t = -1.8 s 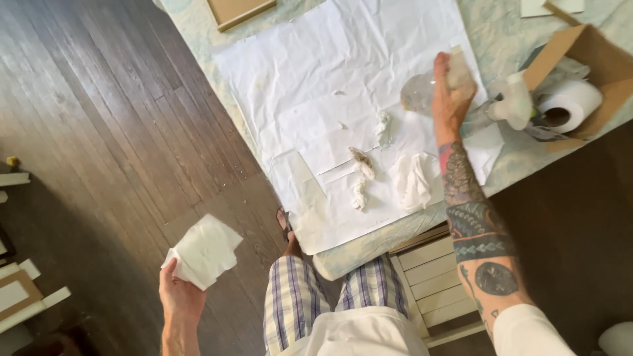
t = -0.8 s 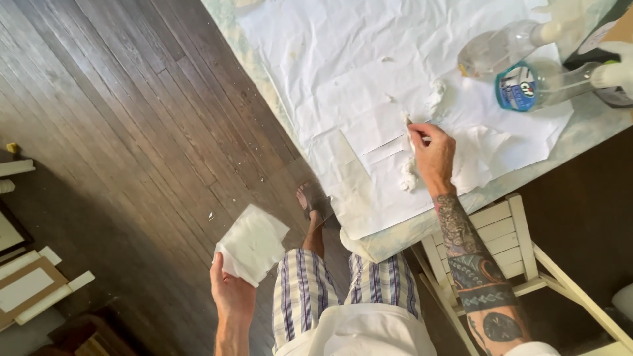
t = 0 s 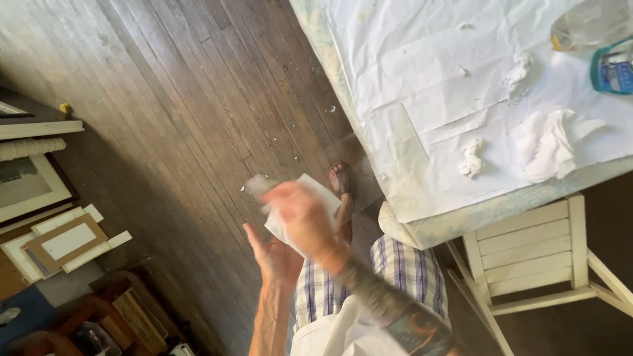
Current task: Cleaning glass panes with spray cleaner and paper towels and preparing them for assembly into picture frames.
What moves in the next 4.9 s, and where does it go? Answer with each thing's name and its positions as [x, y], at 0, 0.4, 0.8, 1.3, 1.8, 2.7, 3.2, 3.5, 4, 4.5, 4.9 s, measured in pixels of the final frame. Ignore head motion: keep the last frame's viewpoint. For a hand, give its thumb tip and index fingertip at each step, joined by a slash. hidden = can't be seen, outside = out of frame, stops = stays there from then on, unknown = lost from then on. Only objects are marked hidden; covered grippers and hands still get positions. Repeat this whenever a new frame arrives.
folded white paper towel: [315, 202] [304, 216] [306, 201] [302, 217] [299, 212] [295, 215] [293, 216] [292, 218] [296, 214] [298, 204] [298, 213]
brown-stained paper wad: [259, 188] [407, 120] [263, 216] [406, 149] [396, 144] [346, 131] [434, 140] [470, 109] stops
large crumpled white paper towel: [552, 143] [552, 143] [552, 143] [552, 143] [552, 143] [552, 143] [552, 143] [551, 131] [406, 107] [240, 247] [398, 120]
left hand: [242, 220]/[282, 204] [282, 222]/[295, 205] [280, 215]/[297, 205] [274, 219]/[293, 206] [271, 220]/[287, 209] [268, 224]/[280, 205] [264, 225]/[277, 207] [263, 225]/[274, 206] [254, 222]/[281, 204] [238, 230]/[284, 207] [242, 225]/[289, 205]
right hand: [274, 203]/[265, 198] [405, 132]/[405, 123] [290, 231]/[280, 223] [403, 166]/[400, 156] [393, 170]/[389, 161] [355, 148]/[344, 136] [424, 142]/[429, 119] [526, 133]/[552, 118] [411, 127]/[403, 111] [282, 240]/[268, 223] [406, 121]/[406, 116]

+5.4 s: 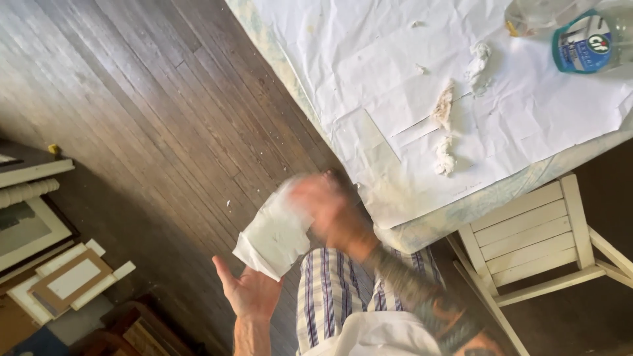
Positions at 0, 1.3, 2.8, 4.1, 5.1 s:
large crumpled white paper towel: [295, 196] [298, 224] [327, 164] [332, 147] [362, 137]
right hand: [311, 198]/[301, 188] [326, 222]/[315, 215] [334, 167]/[329, 159] [334, 173]/[322, 152] [377, 154]/[368, 135]

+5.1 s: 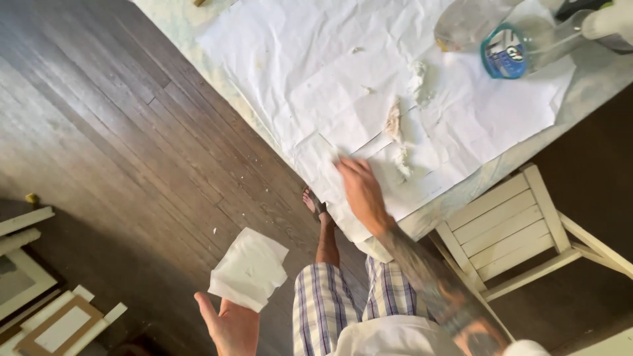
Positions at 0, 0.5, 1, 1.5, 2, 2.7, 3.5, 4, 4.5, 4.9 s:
clear glass pane: [282, 222] [289, 220] [289, 222] [282, 228] [280, 238] [286, 241] [289, 238] stops
folded white paper towel: [248, 269] [252, 267] [251, 268] [239, 277] [231, 284] [241, 282] [245, 280] stops
blue-label Cif spray bottle: [534, 44] [534, 44] [534, 44] [534, 44] [534, 44] [471, 197] [437, 241] [517, 225] [548, 73] [543, 71]
large crumpled white paper towel: [328, 158] [363, 196] [386, 224] [459, 127] [464, 143] stops
left hand: [198, 293]/[233, 264] [199, 293]/[237, 263] [212, 286]/[235, 258] [208, 305]/[222, 273] [201, 301]/[214, 281] [212, 302]/[222, 276] [211, 296]/[225, 274] [217, 292]/[221, 270] [214, 292]/[215, 275] [210, 291]/[218, 273]
right hand: [346, 171]/[336, 155] [375, 186]/[361, 180] [395, 229]/[385, 220] [474, 141]/[471, 126] [516, 81]/[589, 40] [449, 228]/[433, 202] [421, 273]/[410, 257] [511, 253]/[504, 240] [574, 61]/[586, 43] [480, 158]/[484, 150]

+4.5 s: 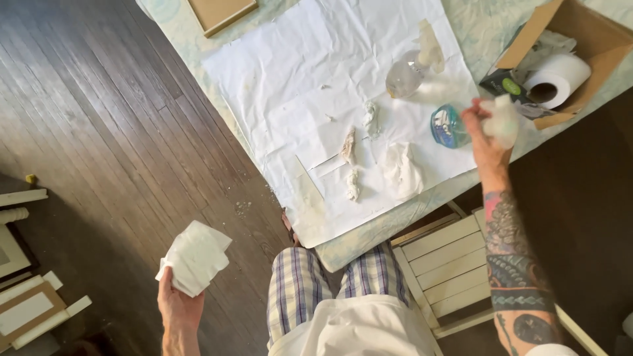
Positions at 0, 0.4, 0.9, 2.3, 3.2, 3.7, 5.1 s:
folded white paper towel: [195, 257] [194, 258] [194, 255] [204, 241] [198, 254] stops
blue-label Cif spray bottle: [470, 125] [456, 123] stops
small twisted white paper wad: [352, 184] [352, 184] [309, 172] [159, 243] [226, 228] [305, 191] [224, 198]
left hand: [166, 265]/[172, 254] [162, 264]/[175, 253] [166, 263]/[182, 250] [174, 265]/[190, 254] [170, 264]/[188, 247] stops
right hand: [466, 112]/[476, 101] [402, 180]/[407, 174] [309, 175]/[306, 167] [180, 267]/[172, 258] [228, 242]/[222, 235] [302, 209]/[299, 200] [222, 221]/[215, 207]

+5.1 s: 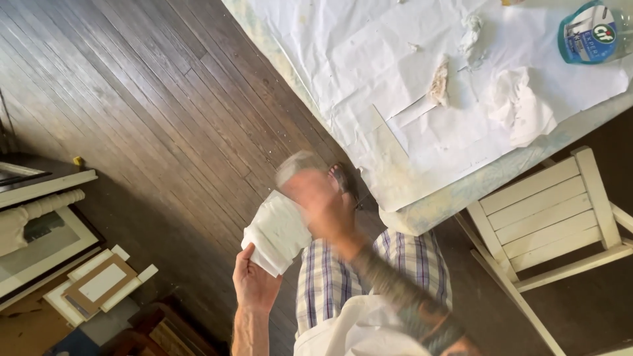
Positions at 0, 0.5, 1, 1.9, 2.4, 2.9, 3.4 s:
clear glass pane: [324, 188] [323, 188] [323, 191] [317, 196] stops
folded white paper towel: [276, 232] [265, 251] [266, 243] [272, 234] stops
small twisted white paper wad: [295, 166] [234, 189] [223, 203] [426, 151] [405, 75] stops
large crumpled white paper towel: [520, 106] [520, 106] [520, 106] [520, 106] [512, 89] [380, 123] [226, 226]
left hand: [251, 246]/[264, 226] [251, 246]/[264, 226] [250, 247]/[264, 227] [246, 251]/[256, 230] [242, 253]/[255, 231] [241, 244]/[258, 222] [212, 255]/[259, 225]
right hand: [303, 194]/[293, 178] [268, 203]/[255, 195] [261, 210]/[245, 202] [430, 157]/[426, 149] [488, 106]/[517, 85] [388, 137]/[378, 127] [271, 229]/[250, 226]

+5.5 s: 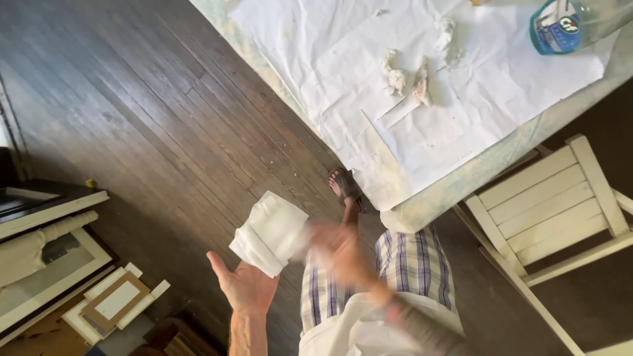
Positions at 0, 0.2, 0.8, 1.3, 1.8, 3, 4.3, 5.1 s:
folded white paper towel: [269, 232] [270, 234] [273, 233] [274, 232] [271, 231] [269, 229] [272, 207] [265, 232]
large crumpled white paper towel: [303, 243] [386, 158] [382, 139] [384, 150] [376, 165] [374, 155] [236, 213] [317, 213]
left hand: [211, 255]/[259, 242] [212, 252]/[262, 225] [220, 250]/[267, 223] [218, 245]/[269, 221] [216, 246]/[268, 220] [221, 244]/[262, 223] [224, 244]/[266, 216] [211, 250]/[261, 219]
right hand: [314, 223]/[308, 218] [390, 154]/[391, 144] [385, 155]/[382, 147] [379, 169]/[371, 162] [373, 178]/[368, 171] [365, 170]/[356, 158] [270, 209]/[266, 200] [309, 231]/[303, 228]

